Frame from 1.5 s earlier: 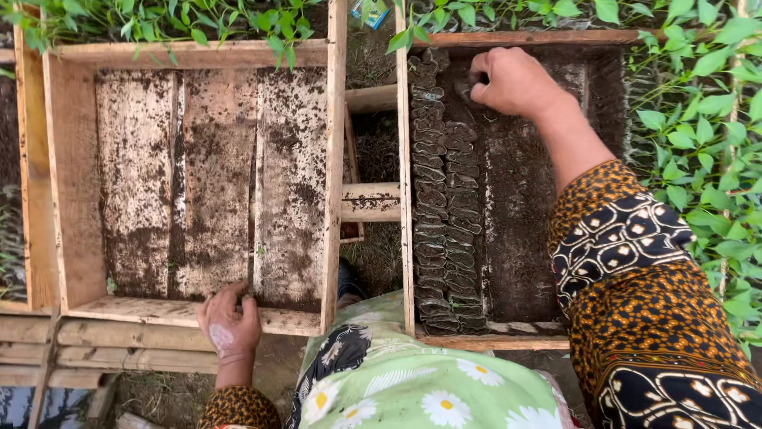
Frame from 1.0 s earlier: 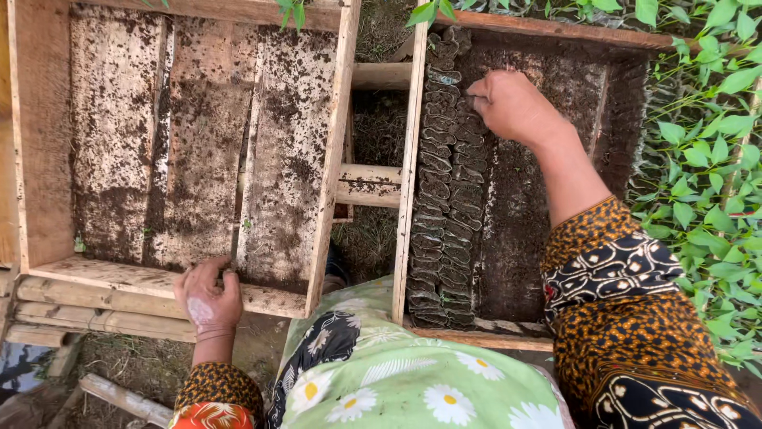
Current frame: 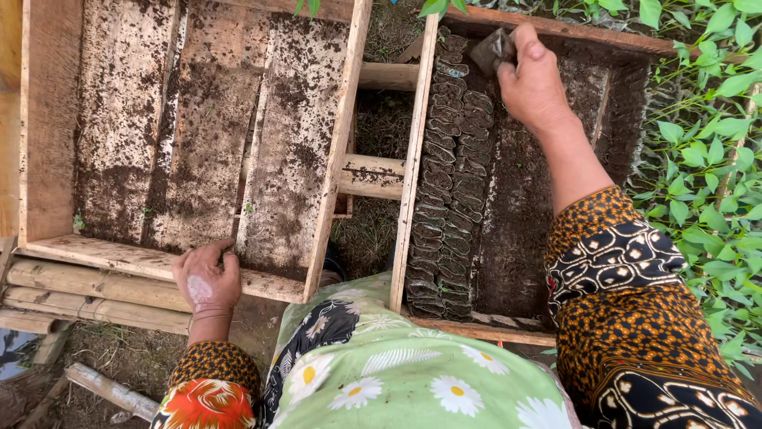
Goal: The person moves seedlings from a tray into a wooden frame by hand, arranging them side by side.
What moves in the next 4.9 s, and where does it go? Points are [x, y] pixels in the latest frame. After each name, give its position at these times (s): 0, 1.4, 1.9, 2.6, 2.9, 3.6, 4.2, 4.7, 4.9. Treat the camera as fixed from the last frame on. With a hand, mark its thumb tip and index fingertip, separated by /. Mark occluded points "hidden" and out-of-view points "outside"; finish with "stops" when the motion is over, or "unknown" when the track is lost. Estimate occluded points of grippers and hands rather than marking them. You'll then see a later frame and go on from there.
bunch of seedlings in soil pouches: hidden hidden hidden hidden [570, 303] [564, 295] [462, 276] [455, 260] [448, 256]
left hand: [227, 252]/[234, 242] [190, 245]/[225, 237] [177, 247]/[240, 230] [166, 265]/[205, 227] [166, 261]/[199, 223] [235, 240]/[274, 214] [467, 244]/[480, 243] [451, 230]/[471, 237] [439, 229]/[466, 234]
right hand: [508, 65]/[514, 51] [495, 282]/[497, 259] [581, 322]/[576, 302] [591, 315]/[550, 273] [583, 316]/[550, 273] [582, 312]/[551, 266] [486, 267]/[486, 241] [493, 259]/[488, 262] [479, 256]/[482, 250]

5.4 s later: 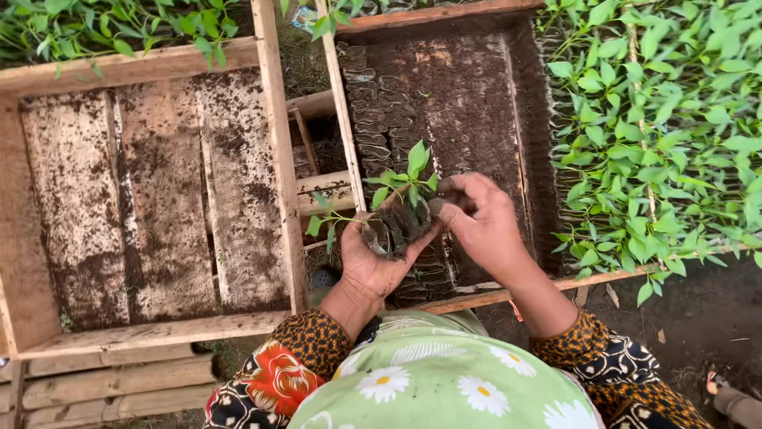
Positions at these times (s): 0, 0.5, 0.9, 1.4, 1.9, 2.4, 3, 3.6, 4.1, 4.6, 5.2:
bunch of seedlings in soil pouches: [396, 225] [368, 221] [352, 213] [327, 239] [337, 234] [336, 235] [341, 221] [340, 215] [326, 227] [173, 218] [41, 119]
small dark soil pouch: hidden [395, 216] [412, 101] [402, 73] [402, 73] [402, 73] hidden hidden hidden hidden hidden
single seedling in soil pouch: hidden hidden hidden hidden [560, 38] [551, 47] [532, 46] [347, 178] hidden hidden hidden
left hand: [378, 213]/[405, 189] [343, 212]/[363, 188] [328, 200]/[350, 193] [302, 215]/[326, 207] [311, 205]/[335, 199] [309, 209]/[331, 203] [318, 203]/[327, 192] [306, 203]/[322, 190] [292, 220]/[307, 206] [117, 227]/[138, 208] outside/[13, 144]
right hand: [435, 203]/[441, 186] [387, 228]/[388, 207] [427, 113]/[429, 96] [445, 71]/[432, 53] [554, 41]/[557, 35] [562, 67]/[552, 42] [535, 33]/[536, 29] [353, 186]/[347, 183] [319, 215]/[311, 209] [127, 265]/[150, 208] [33, 148]/[27, 91]

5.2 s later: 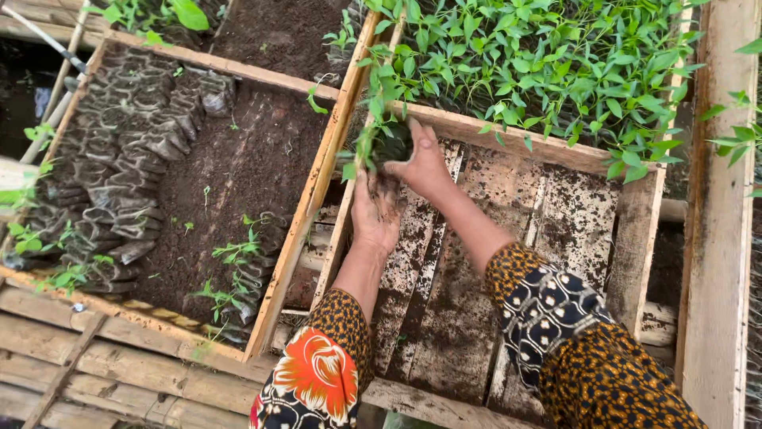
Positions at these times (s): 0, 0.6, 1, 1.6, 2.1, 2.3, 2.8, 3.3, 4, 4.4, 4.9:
small dark soil pouch: hidden [404, 137] [430, 166] outside hidden hidden hidden hidden hidden hidden hidden
bunch of seedlings in soil pouches: hidden hidden hidden hidden hidden hidden outside outside outside [712, 370] [586, 379]
left hand: [355, 167]/[375, 162] [361, 134]/[375, 136] [368, 133]/[375, 121] [507, 213]/[499, 205] [555, 310]/[549, 301] [570, 324]/[566, 316] [633, 341]/[624, 326] [651, 347]/[643, 327] outside [687, 335]/[703, 326] [570, 350]/[601, 351]
right hand: [384, 170]/[408, 123] [390, 146]/[387, 128] [435, 175]/[422, 150] outside outside outside outside outside outside outside [620, 348]/[619, 346]

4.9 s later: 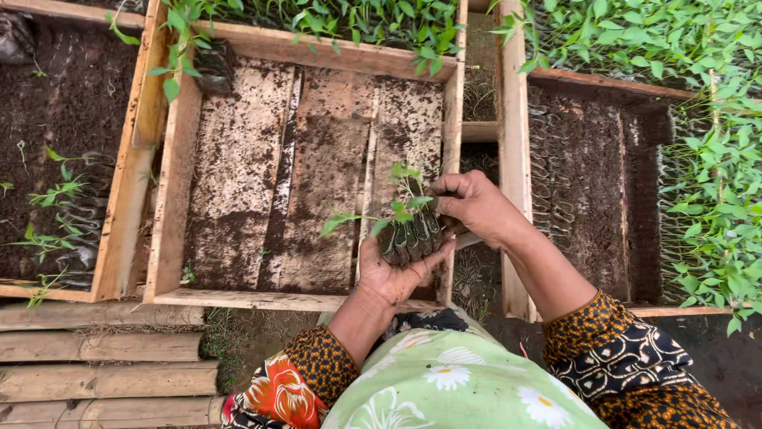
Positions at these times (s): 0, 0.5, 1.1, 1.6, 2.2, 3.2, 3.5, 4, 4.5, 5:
bunch of seedlings in soil pouches: [410, 235] [357, 248] [330, 233] [361, 232] [413, 225] [433, 240] [428, 244] [461, 233] [423, 237] [356, 227]
soil pouch with tiny sprout: hidden hidden [360, 217] [428, 186] [546, 112] [533, 112] [533, 112] hidden hidden hidden
single seedling in soil pouch: hidden hidden hidden hidden hidden hidden [665, 148] [617, 135] [442, 207] hidden
left hand: [391, 212]/[421, 212] [333, 232]/[355, 223] [313, 213]/[325, 206] [336, 220]/[360, 218] [390, 211]/[410, 201] [426, 216]/[432, 218] [420, 226]/[426, 223] [456, 214]/[472, 204] [403, 225]/[414, 215] [329, 217]/[337, 211]
right hand: [430, 202]/[429, 201] [361, 229]/[368, 226] [339, 235]/[331, 213] [462, 186]/[437, 183] [577, 122]/[567, 107] [689, 125]/[678, 122] [674, 151]/[657, 147] [637, 125]/[627, 142] [444, 205]/[439, 211] [337, 238]/[350, 217]

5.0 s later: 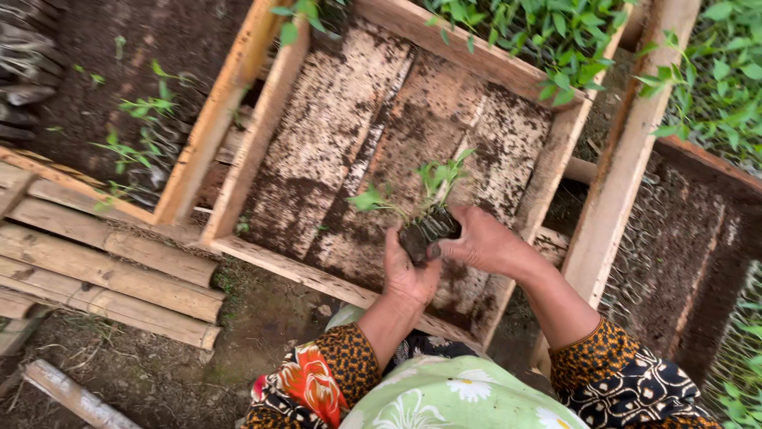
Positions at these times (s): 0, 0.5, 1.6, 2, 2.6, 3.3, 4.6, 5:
bunch of seedlings in soil pouches: [429, 232] [325, 118] [313, 74] [322, 61] stops
small dark soil pouch: hidden hidden [367, 102] [436, 207] [482, 289] [686, 269] [631, 174] hidden
bunch of seedlings in soil pouches: hidden hidden hidden hidden hidden hidden [739, 268] [745, 248]
left hand: [407, 214]/[417, 210] [279, 137]/[301, 125] [256, 60]/[293, 81] [277, 71]/[308, 77] outside [387, 91]/[408, 79] [526, 255]/[518, 245] [689, 268]/[673, 250]
right hand: [420, 246]/[432, 223] [309, 133]/[331, 99] [340, 80]/[352, 69] [421, 217]/[424, 193] [493, 304]/[488, 282] [733, 297]/[716, 278] outside/[722, 248] outside/[749, 222]

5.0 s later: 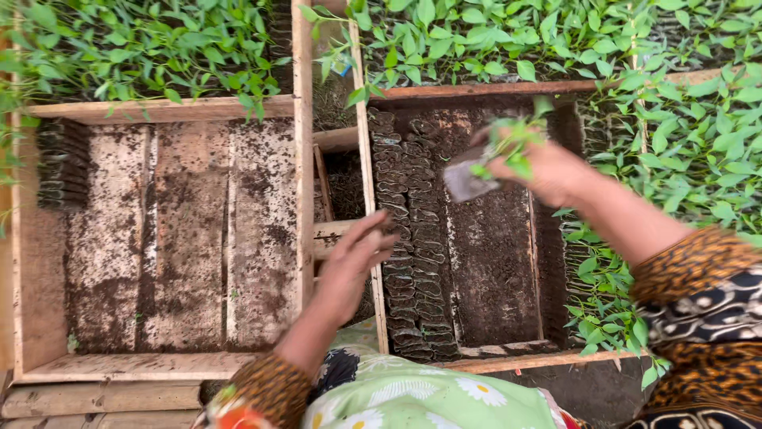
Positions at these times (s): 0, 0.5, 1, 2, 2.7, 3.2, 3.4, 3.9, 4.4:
bunch of seedlings in soil pouches: [472, 176] [378, 232] [379, 244] [363, 255] [344, 245] [322, 256] [327, 252] [328, 254] [334, 254]
small dark soil pouch: hidden hidden hidden [580, 177] [481, 126] [422, 114] [411, 121] stops
left hand: [379, 233]/[388, 214] [339, 214]/[371, 214] [356, 228]/[375, 219] [343, 231]/[369, 228] [313, 237]/[360, 219] [293, 246]/[325, 230] [295, 247]/[332, 223] [302, 240]/[333, 230] [310, 242]/[336, 228]
right hand: [480, 168]/[472, 146] [405, 214]/[403, 201] [403, 225]/[400, 222] [585, 187]/[573, 186] [495, 121]/[490, 128] [424, 118]/[420, 115] [420, 123]/[411, 106] [528, 162]/[519, 158] [573, 202]/[571, 200]

